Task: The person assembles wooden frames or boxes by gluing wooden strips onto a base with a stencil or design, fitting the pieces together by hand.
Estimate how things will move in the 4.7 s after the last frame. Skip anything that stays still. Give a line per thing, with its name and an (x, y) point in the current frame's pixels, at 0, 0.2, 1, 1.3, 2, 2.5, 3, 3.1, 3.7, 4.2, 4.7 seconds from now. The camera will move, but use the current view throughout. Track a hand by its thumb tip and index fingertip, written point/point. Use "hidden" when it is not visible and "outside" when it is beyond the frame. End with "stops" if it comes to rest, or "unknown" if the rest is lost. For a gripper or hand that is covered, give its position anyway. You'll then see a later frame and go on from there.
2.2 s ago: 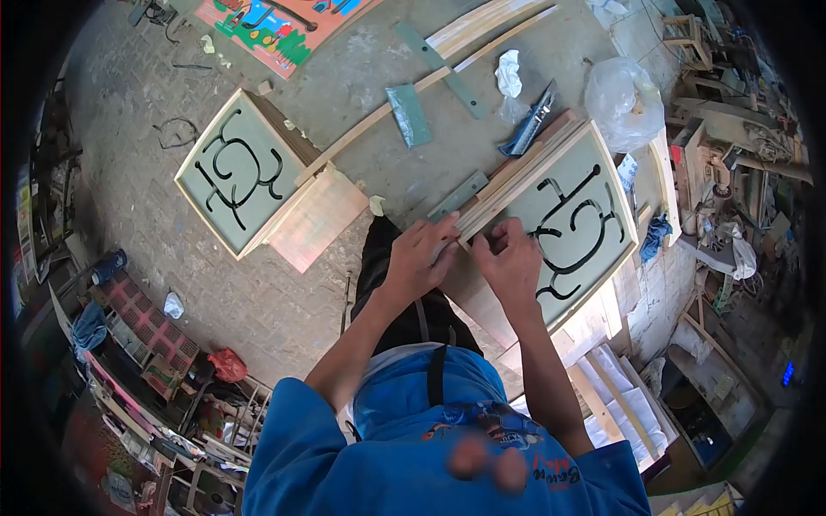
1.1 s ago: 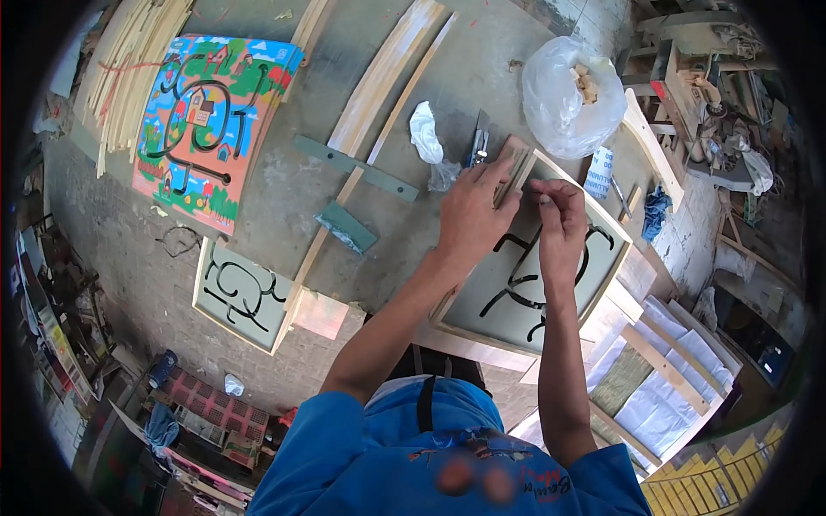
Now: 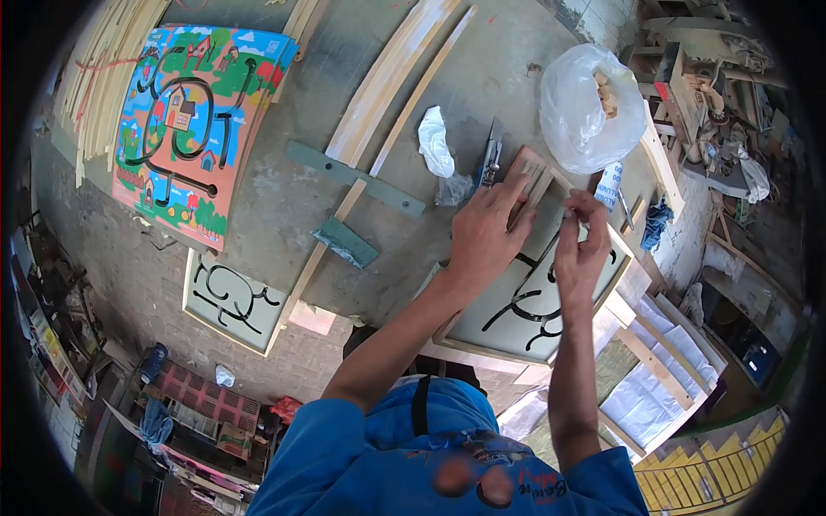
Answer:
wooden-framed green maze board: (534, 271) (535, 275) (542, 276) (535, 276) (542, 272) (542, 272) (542, 272) (542, 272) (545, 270) (551, 276) (547, 271)
left hand: (527, 212)/(525, 176) (526, 212)/(523, 176) (527, 212)/(521, 172) (528, 213)/(519, 175) (452, 266)/(453, 248) (537, 334)/(538, 312) (577, 367)/(585, 353) (572, 361)/(578, 351) (554, 357)/(559, 350) unknown
right hand: (572, 219)/(571, 200) (585, 190)/(563, 159) (585, 185)/(557, 169) (609, 206)/(589, 183) (507, 386)/(504, 385) (525, 402)/(524, 384) (528, 398)/(530, 389) (527, 402)/(526, 395) (540, 372)/(548, 367) stops

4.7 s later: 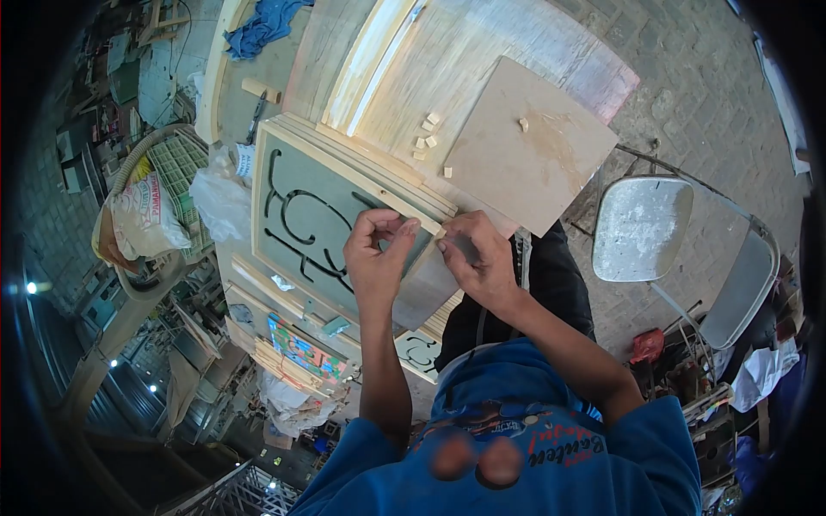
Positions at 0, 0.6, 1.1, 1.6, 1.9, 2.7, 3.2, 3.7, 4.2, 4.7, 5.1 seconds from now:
left hand: (412, 223)/(399, 218) (419, 244)/(407, 229) (434, 246)/(420, 228) (440, 245)/(423, 230) (441, 245)/(423, 230) (438, 245)/(422, 230) (347, 293)/(336, 284) (365, 380)/(364, 373) (377, 353)/(363, 351) (379, 346)/(356, 346) (378, 347)/(357, 345)
right hand: (445, 245)/(449, 227) (450, 244)/(459, 221) (450, 241)/(453, 221) (449, 239)/(457, 219) (448, 240)/(454, 221) (451, 244)/(442, 219) (460, 234)/(466, 228) (476, 189)/(487, 208) (478, 219)/(475, 202) (455, 261)/(454, 212) (464, 266)/(444, 208)

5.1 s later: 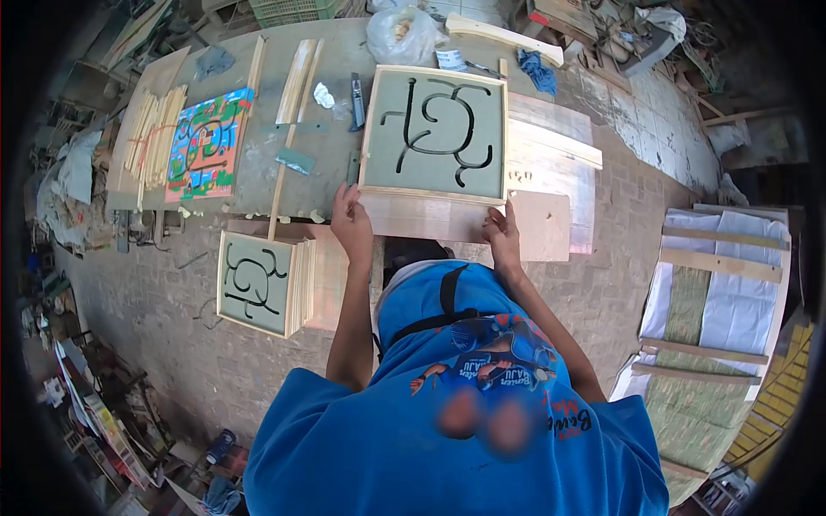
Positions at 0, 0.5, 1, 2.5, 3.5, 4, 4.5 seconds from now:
left hand: (355, 204)/(345, 184) (357, 205)/(349, 183) (356, 204)/(346, 184) (335, 208)/(327, 196) (348, 197)/(332, 184) (360, 193)/(330, 179) (361, 193)/(333, 178)
right hand: (488, 226)/(506, 200) (491, 231)/(510, 197) (490, 228)/(509, 195) (506, 221)/(508, 215) (499, 169)/(502, 166) (376, 179)/(367, 162) (374, 180)/(366, 164)

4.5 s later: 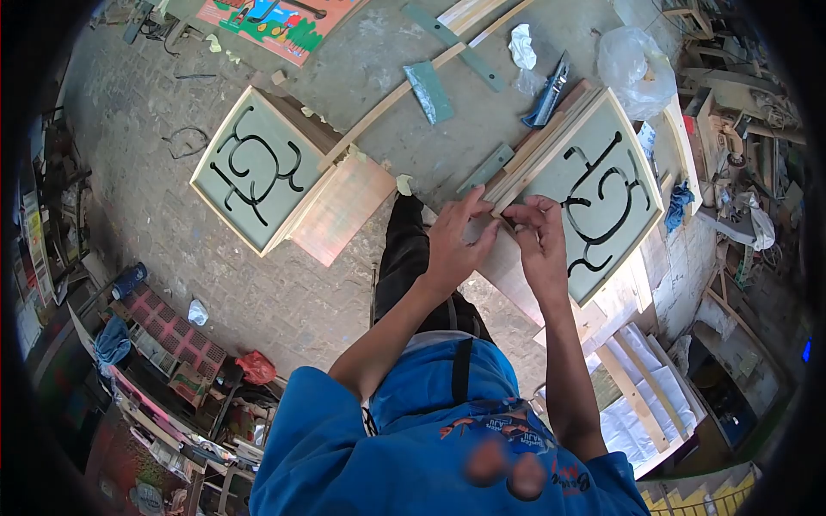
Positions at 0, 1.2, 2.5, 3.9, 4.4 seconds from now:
left hand: (494, 226)/(482, 185) (542, 149)/(545, 132) (612, 83)/(618, 75) (662, 216)/(668, 205) (664, 222)/(668, 208)
right hand: (523, 230)/(528, 201) (654, 242)/(644, 237) (680, 278)/(674, 272) (584, 331)/(580, 327) (578, 329)/(584, 323)

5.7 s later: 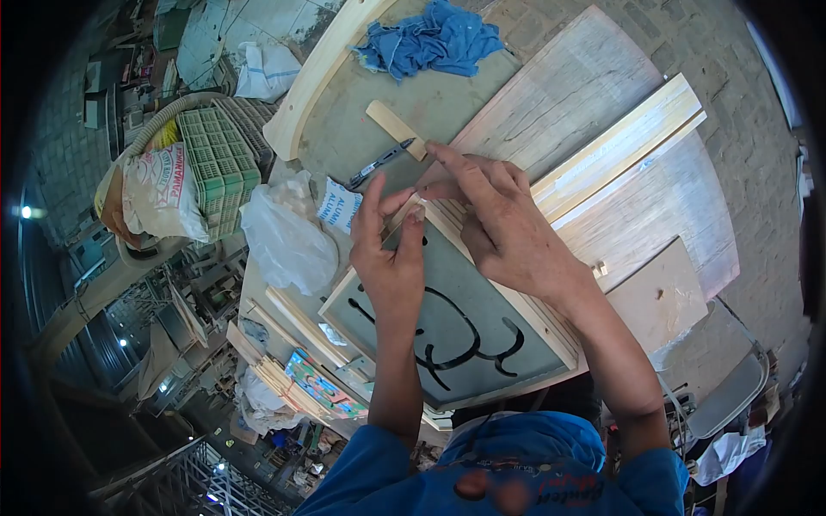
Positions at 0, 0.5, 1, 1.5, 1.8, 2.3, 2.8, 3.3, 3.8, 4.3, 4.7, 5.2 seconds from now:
wooden-framed green maze board: (445, 320) (446, 315) (431, 320) stops
left hand: (411, 211)/(381, 176) (418, 217)/(387, 179) (357, 287)/(336, 268) (339, 379)/(336, 370) (358, 387)/(352, 378) (344, 360)/(338, 352) (346, 350)/(336, 340) (359, 362)/(346, 352) (391, 395)/(388, 390) (403, 394)/(397, 390) (401, 391)/(395, 385) (401, 387)/(397, 382)
right hand: (475, 222)/(439, 145) (477, 220)/(440, 138) (526, 242)/(495, 136) (468, 67)/outside (466, 52)/(417, 19) (453, 59)/(393, 26) (448, 61)/(416, 33) (396, 71)/(377, 35) (298, 303)/(286, 285) (316, 312)/(294, 297) (322, 309)/(298, 295) (283, 294)/(302, 288)

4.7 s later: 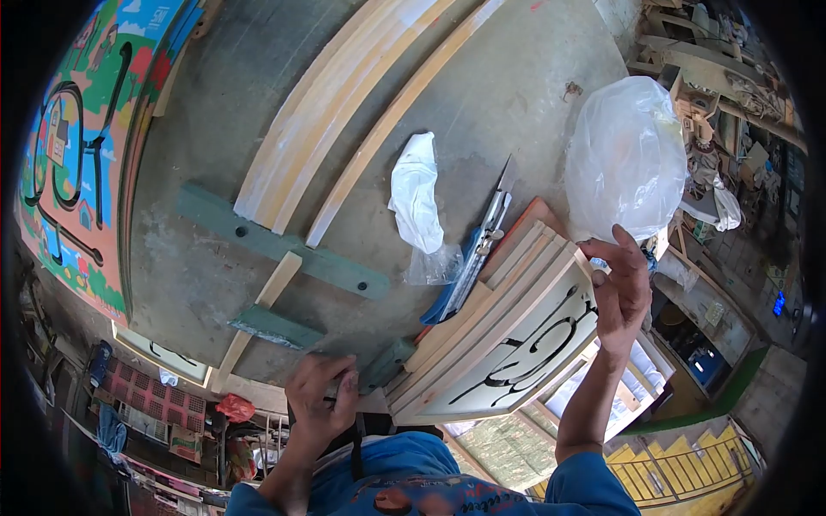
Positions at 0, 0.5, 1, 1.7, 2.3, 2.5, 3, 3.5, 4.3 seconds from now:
wooden-framed green maze board: (529, 348) (517, 343) (517, 343) (517, 343) (517, 339) (518, 337) (519, 335) (521, 338) (527, 328)
left hand: (349, 374)/(349, 361) (348, 366)/(352, 355) (356, 391)/(365, 381) (381, 435)/(352, 446) (379, 429)/(348, 435) (380, 428)/(352, 432) (375, 427)/(348, 431) (377, 431)/(349, 429) (377, 427)/(360, 423)
right hand: (598, 281)/(615, 226) (664, 303)/(646, 299) (616, 419)/(611, 412) (490, 477)/(478, 473) (432, 463)/(433, 447) (438, 460)/(441, 444) (455, 454)/(461, 437) (440, 443)/(447, 438) (422, 435)/(423, 431)

